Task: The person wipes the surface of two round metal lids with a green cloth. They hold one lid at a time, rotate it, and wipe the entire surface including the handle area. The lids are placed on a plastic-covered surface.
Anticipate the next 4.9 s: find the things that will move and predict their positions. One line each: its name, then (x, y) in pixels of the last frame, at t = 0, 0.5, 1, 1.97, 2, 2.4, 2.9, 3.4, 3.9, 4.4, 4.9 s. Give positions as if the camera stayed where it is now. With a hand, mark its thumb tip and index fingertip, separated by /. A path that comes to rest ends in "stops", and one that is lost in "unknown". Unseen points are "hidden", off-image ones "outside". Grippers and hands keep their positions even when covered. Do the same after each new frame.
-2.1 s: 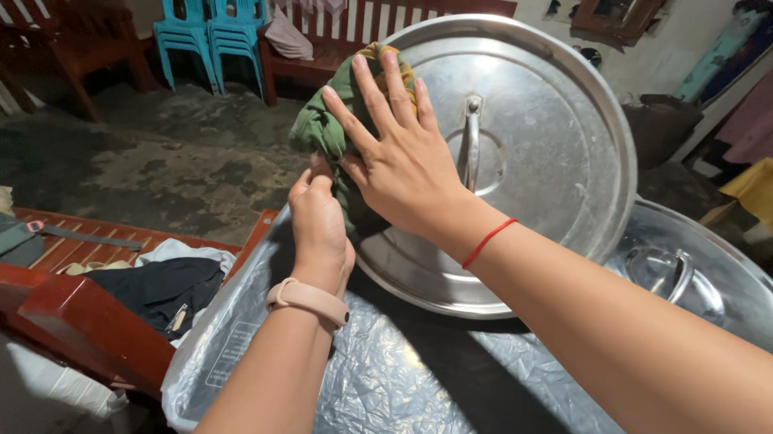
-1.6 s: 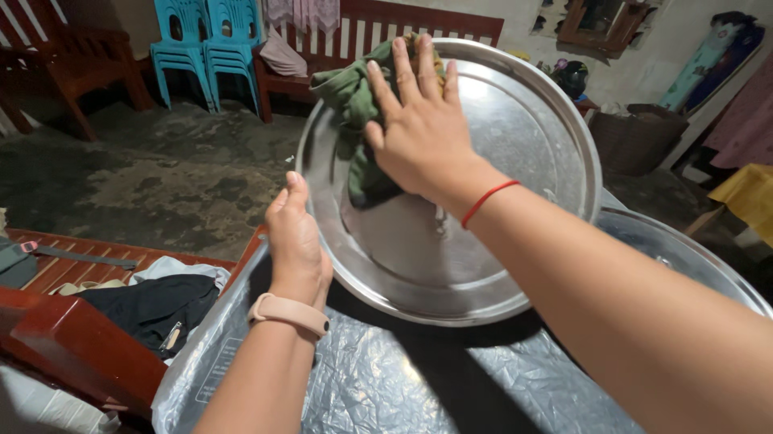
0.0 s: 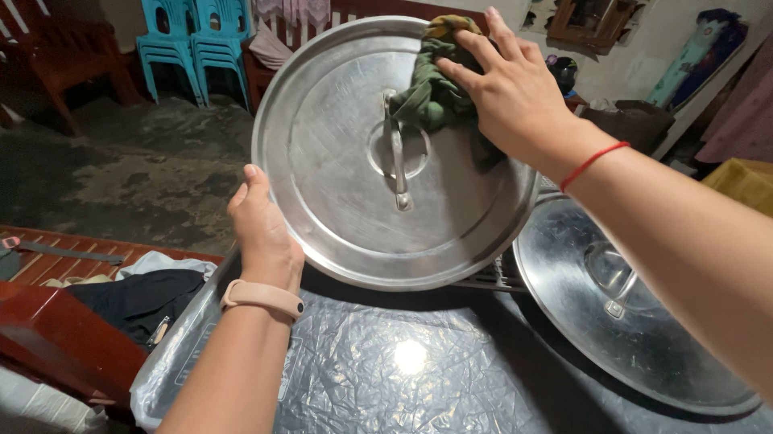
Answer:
round metal pot lid with handle: (396, 152) (371, 154) (375, 152) (377, 155) (376, 154) (382, 161) (386, 163) (389, 160) (400, 156) (378, 137) (389, 139)
green cloth with yellow print: (444, 84) (387, 236) (443, 147) (511, 178) (506, 196) (466, 249) (455, 258) (455, 250) (423, 244) (411, 238) (389, 210)
left hand: (247, 166)/(275, 163) (238, 170)/(267, 169) (238, 176)/(263, 171) (238, 174)/(267, 171) (239, 175)/(267, 172) (248, 172)/(277, 171) (247, 172)/(278, 169) (250, 174)/(282, 172) (261, 161)/(292, 175) (246, 152)/(280, 153) (262, 150)/(301, 160)
right hand: (483, 97)/(441, 58) (424, 244)/(418, 226) (482, 123)/(467, 84) outside outside (484, 95)/(499, 116) (460, 174)/(456, 166) (451, 176)/(465, 159) (414, 245)/(428, 203) (375, 272)/(360, 220) (345, 207)/(353, 134)

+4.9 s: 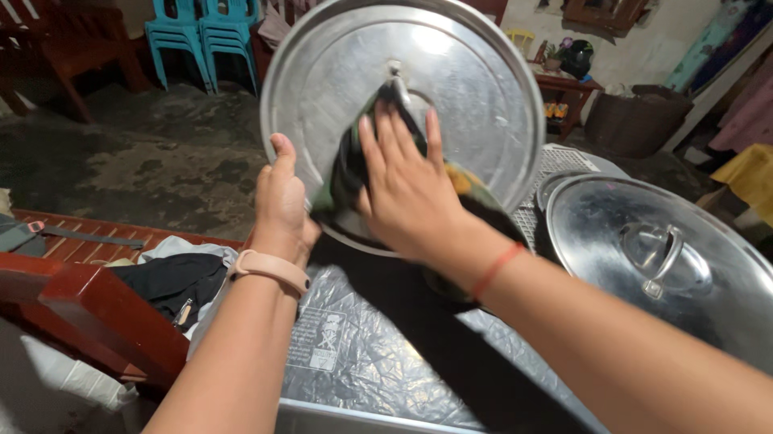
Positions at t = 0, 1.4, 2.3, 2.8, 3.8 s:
round metal pot lid with handle: (402, 123) (415, 117) (382, 107) (405, 118) (373, 118)
green cloth with yellow print: (405, 193) (425, 217) (448, 209) (436, 230) (455, 223)
left hand: (275, 134)/(313, 145) (276, 140)/(309, 145) (236, 132)/(279, 119) (259, 134)/(302, 123) (238, 132)/(287, 115)
right hand: (360, 191)/(369, 116) (324, 253)/(303, 166) (367, 254)/(318, 219) (383, 268)/(315, 213) (417, 276)/(359, 225)

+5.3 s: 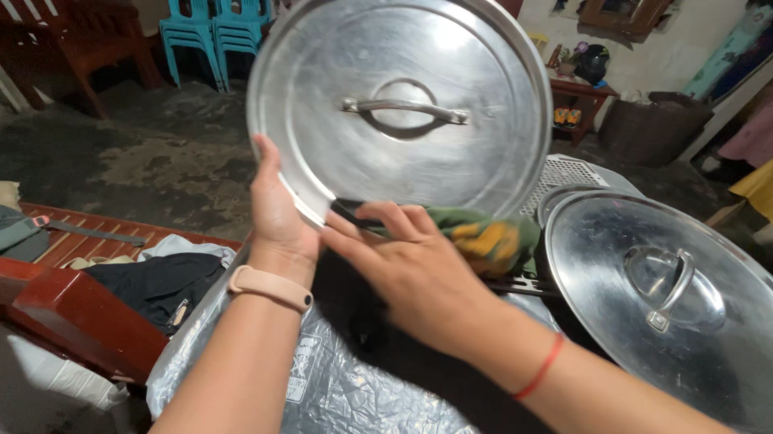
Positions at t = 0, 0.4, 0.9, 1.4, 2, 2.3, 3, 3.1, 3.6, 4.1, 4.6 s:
round metal pot lid with handle: (400, 113) (383, 113) (395, 123) (402, 129) (399, 132) (389, 142) (406, 134) (415, 127) (472, 140) stops
green cloth with yellow print: (453, 241) (406, 220) (410, 208) (380, 205) (382, 204) (400, 218) (411, 235) (423, 229) (528, 225) (503, 222) (509, 145)
left hand: (255, 131)/(297, 111) (247, 135)/(298, 111) (256, 125)/(315, 110) (237, 125)/(319, 108) (237, 125)/(317, 114) (232, 131)/(311, 116) (236, 125)/(315, 107) (240, 121)/(320, 97) (308, 109)/(378, 103) (308, 119)/(373, 116) (312, 116)/(379, 114)
right hand: (391, 292)/(327, 225) (411, 228)/(393, 155) (371, 204)/(377, 137) (378, 190)/(345, 136) (370, 185)/(354, 137) (396, 213)/(381, 166) (440, 220)/(456, 234) (453, 203)/(454, 224) (558, 139)/(533, 153) (483, 167)/(484, 165) (542, 51)/(575, 9)

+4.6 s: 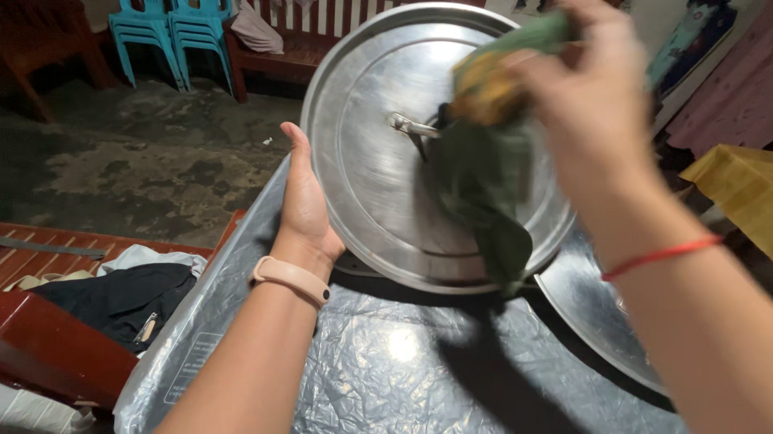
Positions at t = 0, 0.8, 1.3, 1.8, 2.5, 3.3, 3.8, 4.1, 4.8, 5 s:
round metal pot lid with handle: (442, 146) (439, 140) (405, 119) (416, 131) (423, 153) (412, 187) (440, 214) (458, 231) (475, 246) (470, 270)
green cloth with yellow print: (486, 151) (422, 76) (521, 114) (625, 87) (483, 184) (483, 234) (506, 289) (497, 299) (499, 289) (510, 333)
left hand: (281, 124)/(352, 120) (263, 121)/(343, 112) (238, 138)/(308, 116) (241, 135)/(312, 113) (262, 129)/(320, 133) (226, 185)/(298, 168) (244, 197)/(320, 184) (279, 214)/(346, 202) (297, 213)/(357, 214) (302, 218)/(363, 218)
right hand: (515, 57)/(545, 14) (403, 127)/(377, 97) (525, 58)/(541, 49) (499, 74)/(520, 57) (430, 174)/(443, 115) (457, 219)/(433, 159) (482, 267)/(465, 206) (487, 251)/(456, 212) (480, 258)/(444, 221) (495, 292)/(462, 256)

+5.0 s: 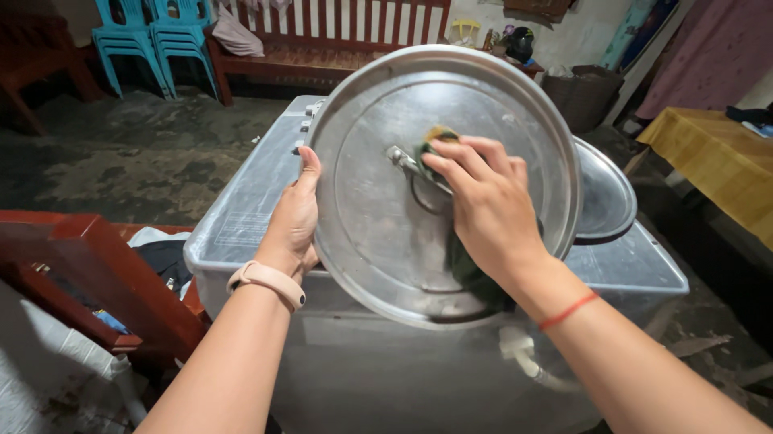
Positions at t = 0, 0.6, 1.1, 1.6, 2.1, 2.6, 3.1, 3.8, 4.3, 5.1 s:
round metal pot lid with handle: (441, 186) (434, 198) (441, 211) (439, 212) (439, 209) (444, 210) (447, 213) (469, 208) (496, 207) (489, 201)
green cloth with yellow print: (471, 217) (475, 248) (427, 226) (419, 220) (441, 265) (415, 267) (403, 227) (477, 256) (506, 267) (500, 250)
left hand: (303, 145)/(351, 158) (310, 153)/(333, 169) (321, 160)/(327, 177) (309, 150)/(313, 192) (304, 151)/(309, 192) (307, 154)/(310, 195) (312, 153)/(318, 193) (327, 161)/(337, 200) (348, 167)/(368, 191) (345, 166)/(356, 207)
right hand: (458, 189)/(429, 160) (472, 219)/(451, 185) (399, 256)/(370, 202) (380, 234)/(357, 189) (420, 300)/(384, 247) (386, 303)/(350, 252) (348, 259)/(354, 194) (415, 288)/(416, 231) (439, 294)/(442, 239) (444, 287)/(440, 230)

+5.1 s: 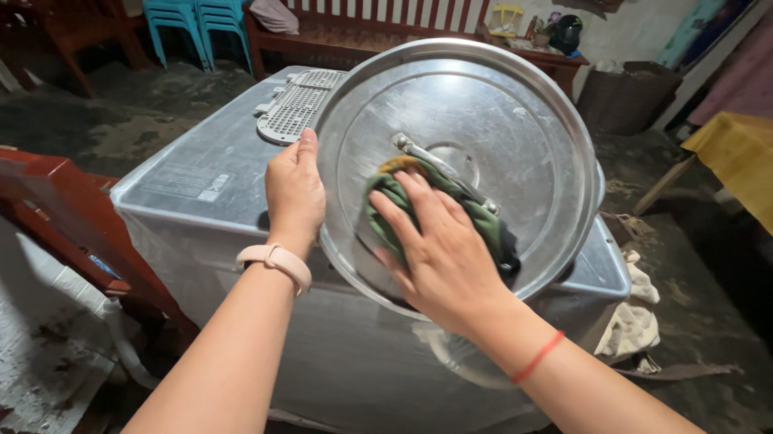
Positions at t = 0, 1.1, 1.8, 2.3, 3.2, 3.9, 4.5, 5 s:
green cloth with yellow print: (441, 219) (433, 205) (387, 185) (382, 171) (451, 145) (443, 115) (446, 97) (523, 119)
left hand: (308, 129)/(320, 172) (295, 125)/(319, 186) (256, 126)/(338, 140) (265, 129)/(338, 145) (330, 144)/(331, 171) (333, 140)/(329, 165) (334, 143)/(334, 165) (333, 143)/(336, 161)
right hand: (382, 252)/(379, 192) (378, 228)/(373, 176) (342, 215)/(326, 152) (348, 204)/(330, 151) (448, 120)/(468, 63) (376, 133)/(362, 79) (396, 117)/(389, 66) (487, 122)/(500, 75)

